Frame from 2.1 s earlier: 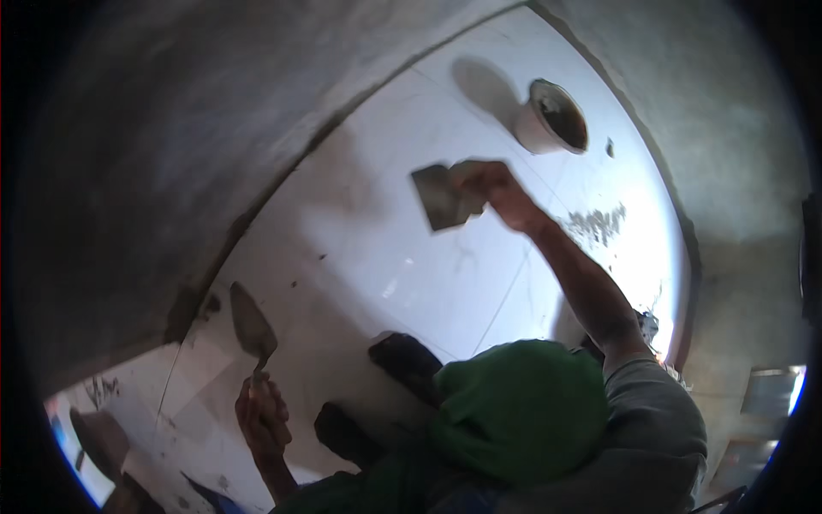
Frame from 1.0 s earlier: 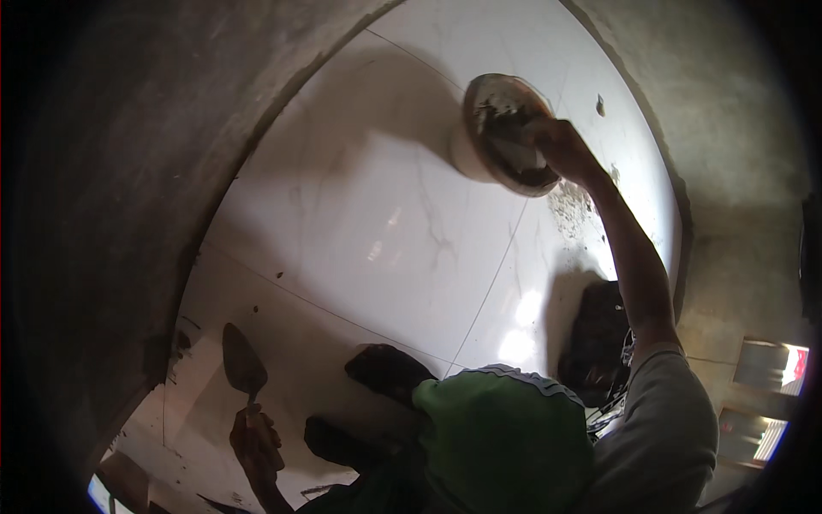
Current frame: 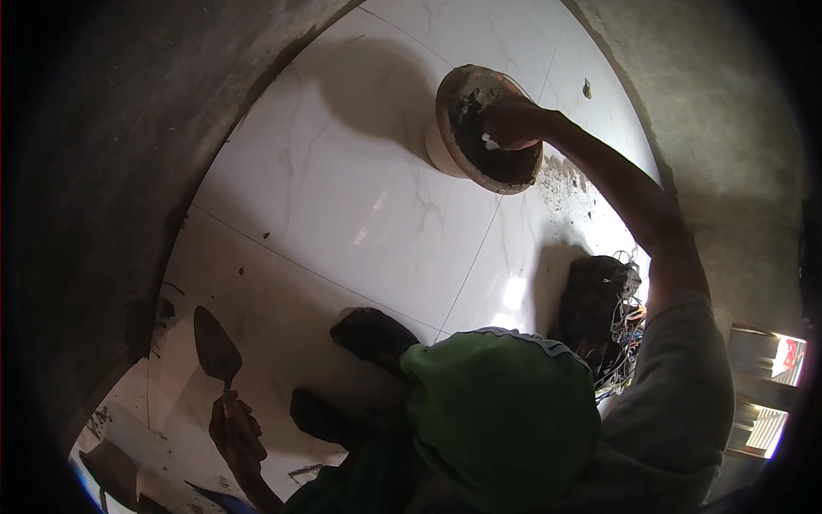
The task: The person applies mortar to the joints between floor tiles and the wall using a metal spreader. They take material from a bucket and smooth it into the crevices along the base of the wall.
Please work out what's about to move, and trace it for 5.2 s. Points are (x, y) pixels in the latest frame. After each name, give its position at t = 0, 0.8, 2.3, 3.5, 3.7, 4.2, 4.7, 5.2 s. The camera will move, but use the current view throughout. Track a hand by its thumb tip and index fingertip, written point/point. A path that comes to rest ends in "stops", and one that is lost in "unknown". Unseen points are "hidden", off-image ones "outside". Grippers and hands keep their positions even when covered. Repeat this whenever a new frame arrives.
pointed trowel with wooden handle: (220, 357) (221, 348) (210, 383) (224, 371) (225, 366) (233, 359) (234, 371) (236, 364)
flat rectangular metal spreader: (478, 126) (391, 150) (247, 124) (256, 110) (237, 142) (278, 97) (305, 62) (259, 103)
left hand: (225, 402)/(237, 394) (229, 397)/(241, 386) (225, 423)/(237, 411) (233, 412)/(246, 401) (236, 408)/(249, 398) (241, 402)/(256, 393) (241, 411)/(255, 401) (247, 406)/(257, 396)
right hand: (499, 142)/(493, 138) (414, 107)/(398, 113) (260, 116)/(267, 110) (268, 108)/(269, 107) (247, 139)/(246, 136) (269, 123)/(268, 108) (304, 45)/(321, 49) (256, 107)/(267, 103)

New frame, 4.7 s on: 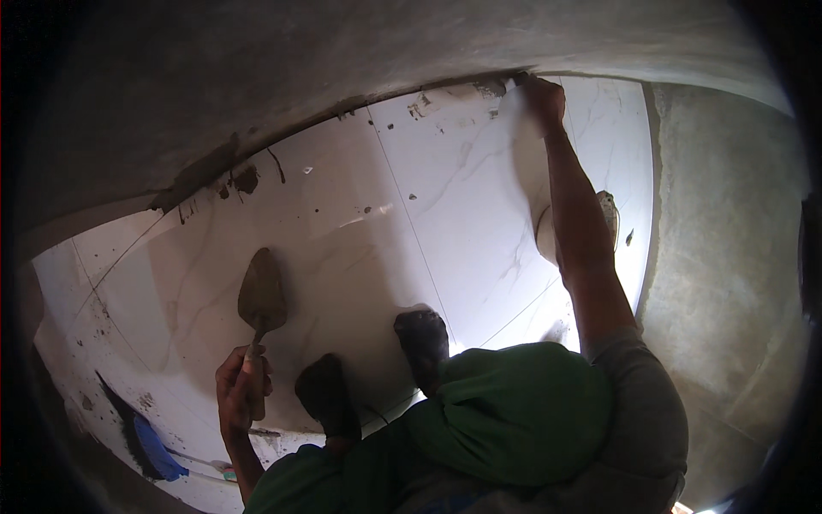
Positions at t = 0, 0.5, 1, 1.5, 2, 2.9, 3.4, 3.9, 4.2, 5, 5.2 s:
pointed trowel with wooden handle: (262, 305) (265, 296) (262, 299) (284, 291) (348, 252) (332, 219) (280, 281) (290, 280) (284, 281) (290, 273) (290, 273)
flat rectangular metal spreader: (511, 85) (473, 84) (387, 108) (457, 189) (387, 215) (394, 191) (415, 101) (423, 123) (416, 109) (421, 103) (414, 105)
left hand: (250, 357)/(265, 350) (255, 353)/(266, 344) (252, 353)/(264, 343) (269, 342)/(283, 338) (308, 302)/(343, 298) (346, 302)/(324, 286) (310, 341)/(304, 332) (315, 338)/(309, 331) (310, 341)/(304, 333) (297, 336)/(301, 325) (295, 337)/(299, 325)
right hand: (528, 75)/(528, 87) (473, 86)/(474, 89) (388, 117)/(384, 112) (485, 179)/(465, 175) (411, 252)/(383, 243) (438, 195)/(420, 177) (440, 127)/(429, 105) (434, 144)/(419, 126) (440, 131)/(420, 113) (430, 135)/(418, 108) (430, 135)/(411, 111)

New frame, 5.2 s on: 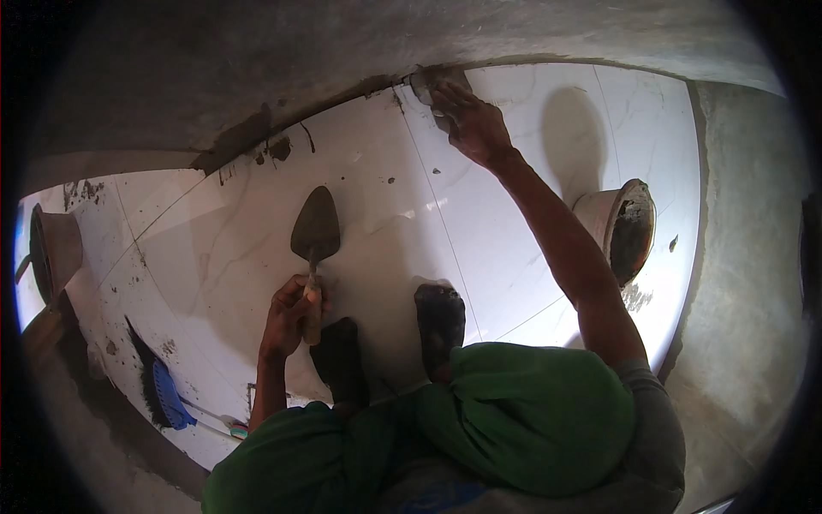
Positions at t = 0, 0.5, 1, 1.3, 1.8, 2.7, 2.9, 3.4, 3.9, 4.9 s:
flat rectangular metal spreader: (439, 87) (435, 86) (402, 93) (395, 93) (391, 101) (383, 115) (417, 114) (415, 93) (445, 100) (531, 82)
right hand: (456, 116)/(436, 92) (452, 105)/(428, 86) (423, 124)/(401, 103) (402, 126)/(383, 104) (408, 129)/(385, 107) (406, 139)/(379, 125) (432, 145)/(405, 126) (431, 122)/(414, 98) (473, 129)/(466, 111) (534, 87)/(531, 77)

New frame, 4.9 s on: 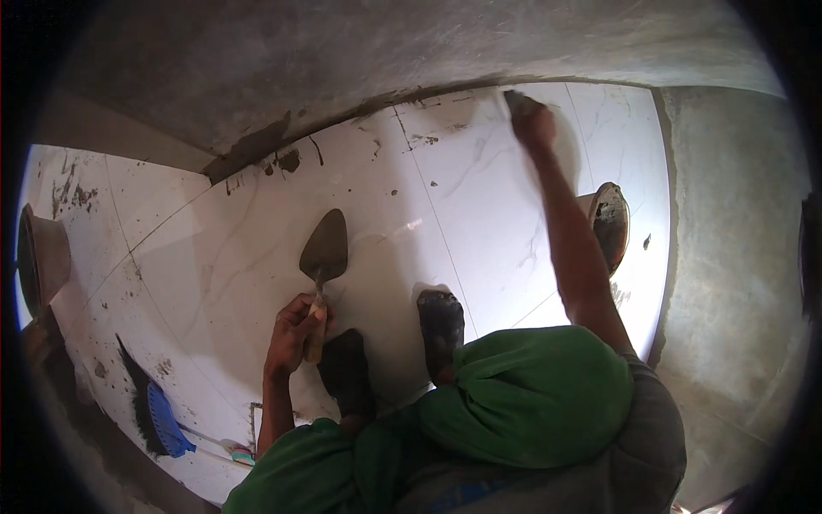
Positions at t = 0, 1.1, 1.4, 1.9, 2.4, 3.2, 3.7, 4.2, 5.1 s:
flat rectangular metal spreader: (516, 103) (547, 109) (463, 95) (500, 89) (386, 123) (449, 106) (484, 142) (493, 96) (382, 123)
right hand: (519, 107)/(516, 98) (542, 92)/(544, 104) (471, 111)/(471, 102) (499, 100)/(496, 91) (402, 132)/(394, 114) (459, 132)/(448, 105) (505, 158)/(492, 139) (505, 110)/(503, 100) (370, 150)/(371, 127)

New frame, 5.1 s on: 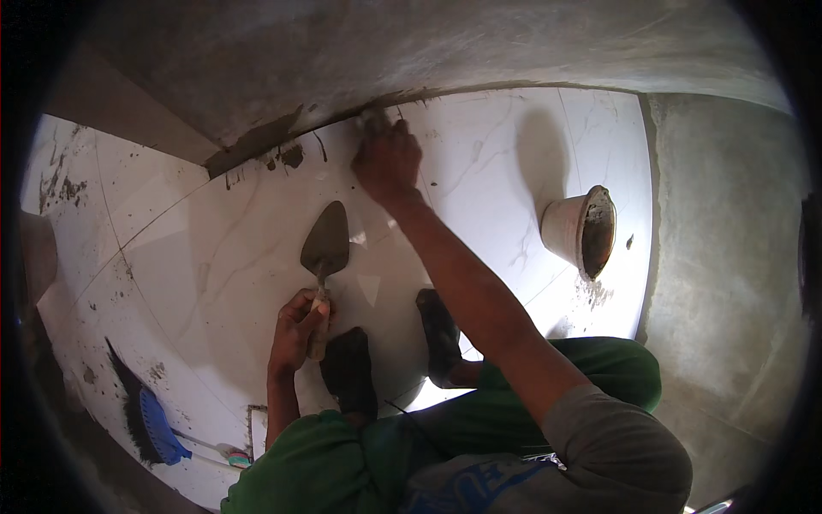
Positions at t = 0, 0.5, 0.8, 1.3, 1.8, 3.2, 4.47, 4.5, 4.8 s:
pointed trowel with wooden handle: (325, 251) (321, 255) (317, 256) (317, 263) (316, 260) (315, 260) (347, 237) (346, 235) (309, 199)
flat rectangular metal spreader: (374, 122) (437, 104) (420, 109) (559, 118) (520, 98) (498, 96) (403, 204) (411, 199) (389, 217)
left hand: (324, 308)/(326, 305) (323, 311)/(325, 307) (320, 313)/(323, 308) (316, 320)/(315, 314) (317, 320)/(317, 312) (318, 317)/(320, 311) (305, 286)/(340, 282) (305, 287)/(339, 282) (330, 275)/(329, 249)
right hand: (361, 149)/(362, 126) (440, 119)/(440, 109) (436, 121)/(429, 103) (559, 108)/(558, 117) (523, 93)/(522, 99) (507, 102)/(502, 93) (425, 235)/(405, 214) (430, 230)/(412, 207) (424, 213)/(409, 212)

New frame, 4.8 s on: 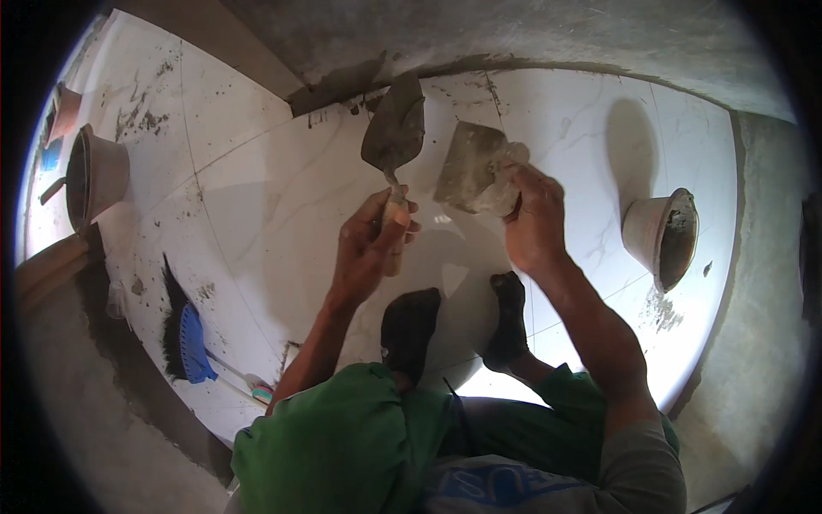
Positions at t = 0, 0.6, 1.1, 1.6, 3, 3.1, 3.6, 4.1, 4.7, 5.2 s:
pointed trowel with wooden handle: (393, 136) (431, 149) (419, 178) (411, 180) (409, 179) (408, 179) (409, 178) (410, 181) (417, 177) (424, 173)
flat rectangular metal spreader: (471, 167) (468, 156) (622, 96) (600, 81) (641, 90) (635, 86) (584, 85) (655, 102) (589, 80) (521, 75)
left hand: (401, 212)/(406, 191) (423, 217)/(413, 191) (417, 238)/(412, 225) (408, 240)/(406, 224) (401, 234)/(401, 222) (401, 235)/(402, 222) (401, 233)/(404, 224) (398, 235)/(402, 225) (405, 234)/(410, 220) (411, 230)/(416, 223)
right hand: (508, 168)/(493, 167) (516, 162)/(505, 150) (637, 111)/(629, 100) (610, 98)/(605, 79) (645, 106)/(642, 98) (641, 99)/(638, 91) (598, 102)/(590, 87) (653, 98)/(653, 97) (602, 96)/(595, 80) (526, 95)/(524, 81)

